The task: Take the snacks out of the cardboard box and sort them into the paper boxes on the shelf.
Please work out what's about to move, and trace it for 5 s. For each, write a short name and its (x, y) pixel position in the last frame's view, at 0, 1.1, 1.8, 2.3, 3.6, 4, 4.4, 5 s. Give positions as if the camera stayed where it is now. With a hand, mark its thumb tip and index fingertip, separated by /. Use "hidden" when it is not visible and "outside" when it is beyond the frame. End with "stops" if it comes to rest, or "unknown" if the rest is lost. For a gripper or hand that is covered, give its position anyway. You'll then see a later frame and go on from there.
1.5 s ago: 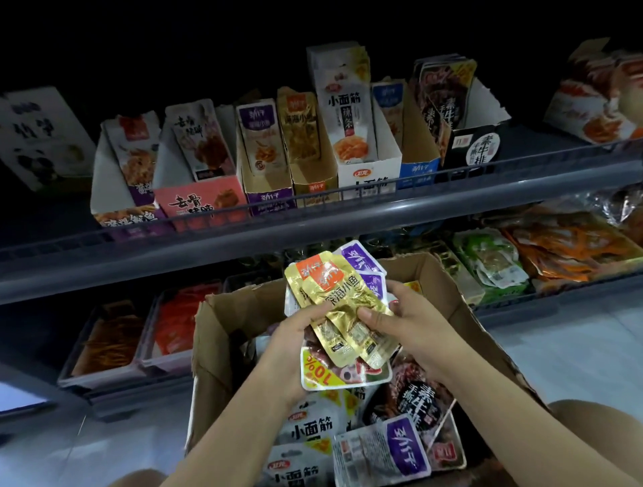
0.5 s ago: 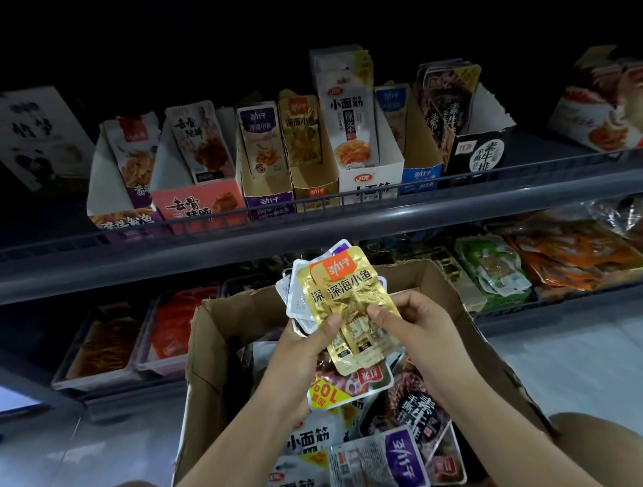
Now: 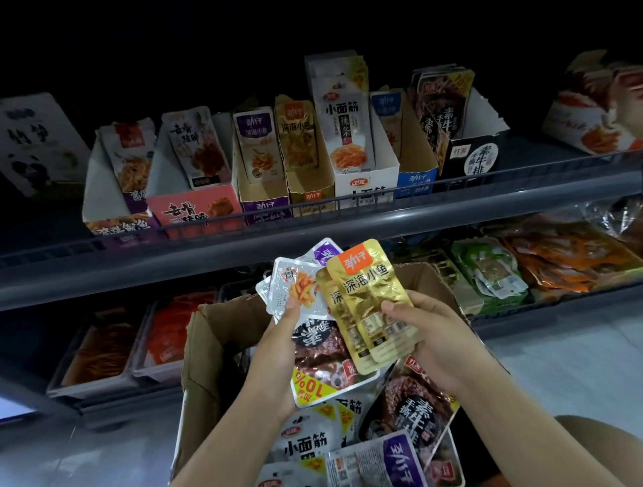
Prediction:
bunch of gold fish snack packets: (369, 304) (342, 300) (357, 312) (360, 313) (347, 221) (310, 125) (299, 140) (303, 131)
bunch of purple and white snack packets: (299, 281) (297, 299) (306, 291) (306, 289) (280, 234) (247, 217) (242, 213) (243, 213)
black vegetarian steak packet: (327, 356) (339, 365) (333, 364) (328, 363) (292, 291) (255, 269) (248, 261) (245, 260)
left hand: (301, 283)/(309, 290) (331, 308)/(338, 296) (340, 307)/(334, 287) (337, 309)/(334, 290) (276, 232)/(275, 222) (239, 215)/(237, 207) (232, 210)/(228, 203) (231, 208)/(229, 202)
right hand: (380, 310)/(370, 302) (347, 312)/(337, 285) (351, 325)/(367, 262) (348, 328)/(365, 265) (334, 213)/(338, 187) (306, 107)/(325, 86) (295, 131)/(301, 107) (298, 111)/(300, 98)

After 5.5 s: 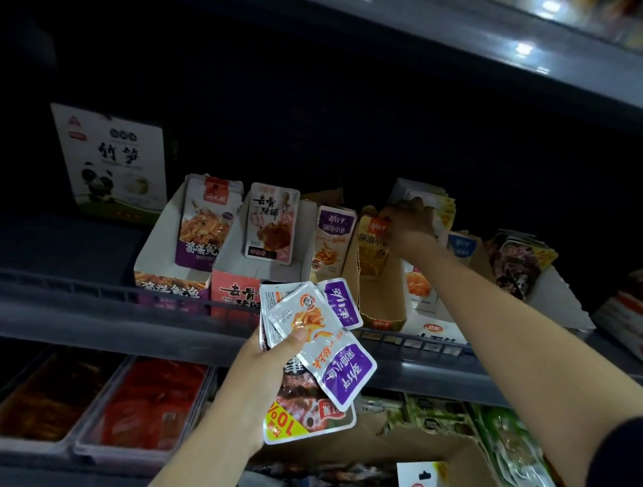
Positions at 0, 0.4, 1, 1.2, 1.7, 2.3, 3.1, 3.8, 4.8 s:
bunch of gold fish snack packets: (373, 245) (373, 247) (373, 261) stops
bunch of purple and white snack packets: (316, 336) (318, 337) (335, 373) (340, 401) (387, 431) (344, 408) (360, 416) (377, 411) (372, 422)
black vegetarian steak packet: (301, 396) (301, 396) (304, 429) (307, 464) outside outside outside (327, 451) outside
left hand: (309, 324)/(307, 317) (308, 326)/(306, 319) (325, 358)/(321, 336) (333, 385)/(330, 359) (312, 403)/(308, 366) (337, 413)/(335, 386) (332, 405)/(327, 378) (388, 484)/(349, 386) (351, 447)/(358, 419)
right hand: (380, 229)/(379, 212) (383, 228)/(383, 213) (354, 341)/(363, 303) (345, 403)/(375, 333) (397, 411)/(404, 407) (364, 428)/(359, 395) (393, 420)/(391, 378) (390, 386)/(380, 381) (365, 386)/(371, 352)

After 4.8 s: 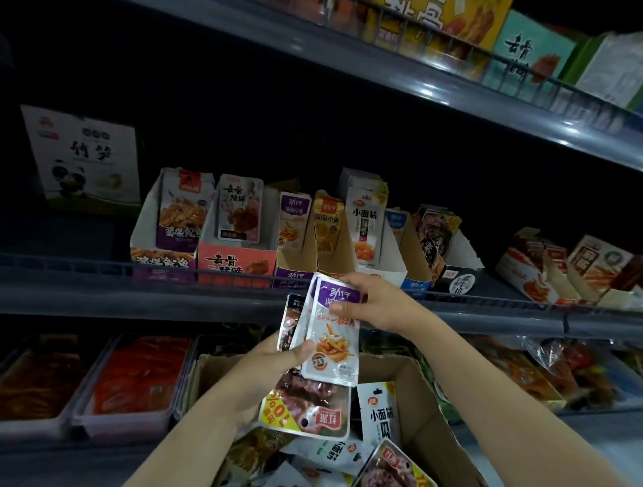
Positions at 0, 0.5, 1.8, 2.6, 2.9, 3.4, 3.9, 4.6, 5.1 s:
bunch of purple and white snack packets: (332, 330) (319, 317) (310, 220) (297, 229) (296, 226) stops
black vegetarian steak packet: (304, 387) (311, 377) (259, 314) (258, 311) (258, 311) (257, 310) (260, 312) (336, 322) (404, 292)
left hand: (318, 343)/(322, 329) (299, 321)/(321, 337) (247, 279)/(253, 282) (246, 278)/(248, 274) (246, 281)/(250, 282) (247, 278)/(252, 280) (247, 276)/(247, 275) (336, 290)/(334, 291) (399, 273)/(390, 260)
right hand: (325, 309)/(329, 290) (319, 289)/(328, 284) (312, 205)/(319, 190) (300, 219)/(297, 201) (299, 212)/(299, 195) (299, 209)/(299, 192) (295, 209)/(300, 192) (371, 315)/(368, 291) (440, 301)/(444, 280)

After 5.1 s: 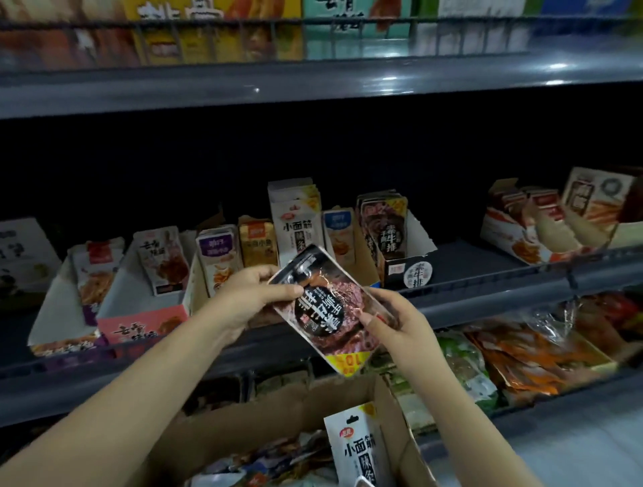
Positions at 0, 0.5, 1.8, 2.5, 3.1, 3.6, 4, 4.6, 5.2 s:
black vegetarian steak packet: (328, 310) (360, 301) (389, 233) (387, 226) stops
white spicy gluten strip packet: (357, 449) (357, 449) (357, 449) (357, 449) (357, 449) (357, 449) (343, 415) outside outside
left hand: (304, 296)/(298, 280) (340, 323)/(334, 310) (380, 208)/(382, 199) (383, 246)/(384, 219) outside/(341, 472) (354, 465)/(333, 444) (335, 413)/(334, 413) outside/(355, 470) outside
right hand: (363, 314)/(361, 289) (393, 306)/(390, 299) (404, 288)/(402, 255) (404, 301)/(403, 266) outside/(394, 484) outside/(412, 462) outside/(413, 458) outside/(426, 461) outside/(429, 456)

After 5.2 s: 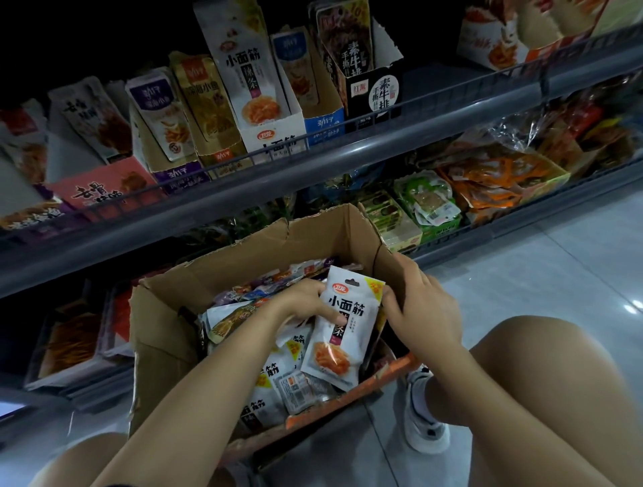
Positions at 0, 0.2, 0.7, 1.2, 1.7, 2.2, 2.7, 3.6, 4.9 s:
white spicy gluten strip packet: (342, 327) (330, 309) (266, 277) (259, 274) (307, 230) (301, 235) (293, 233) (296, 226) (288, 235)
black vegetarian steak packet: (378, 326) (361, 310) (213, 285) (78, 251) (143, 256) (130, 264) (121, 269) (143, 261) (56, 280)
black vegetarian steak packet: (350, 329) (341, 316) (314, 279) (214, 307) (213, 274) (223, 304) (225, 316) (188, 251) (178, 268)
left hand: (343, 324)/(341, 312) (330, 305)/(326, 289) (257, 273)/(261, 261) (231, 261)/(255, 251) (214, 268)/(217, 249) (226, 255)/(243, 262) (195, 245)/(217, 251) (187, 256)/(202, 251) (221, 267)/(230, 254)
right hand: (384, 281)/(394, 248) (384, 281)/(396, 247) (366, 268)/(377, 246) (252, 286)/(271, 257) (296, 238)/(290, 228) (292, 236)/(282, 227) (283, 239)/(278, 226) (293, 231)/(278, 220) (287, 238)/(276, 225)

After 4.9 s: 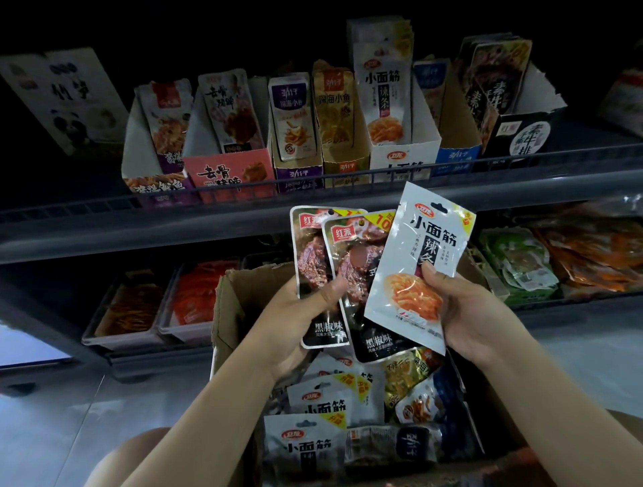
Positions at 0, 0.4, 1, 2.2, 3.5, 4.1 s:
white spicy gluten strip packet: (421, 267) (418, 271) (415, 252) (387, 88) stops
black vegetarian steak packet: (362, 286) (346, 280) (345, 267) (315, 160) (387, 166) (528, 87)
black vegetarian steak packet: (315, 276) (298, 269) (308, 258) (270, 163) (340, 171) (510, 97)
left hand: (346, 285)/(349, 272) (329, 264)/(342, 275) (360, 282)/(359, 266) (322, 162)/(318, 155) (397, 138)/(367, 144) (521, 77)/(500, 62)
right hand: (420, 271)/(401, 252) (417, 280)/(396, 260) (414, 262)/(408, 241) (394, 98)/(402, 85) (403, 168)/(400, 136) (564, 105)/(590, 67)

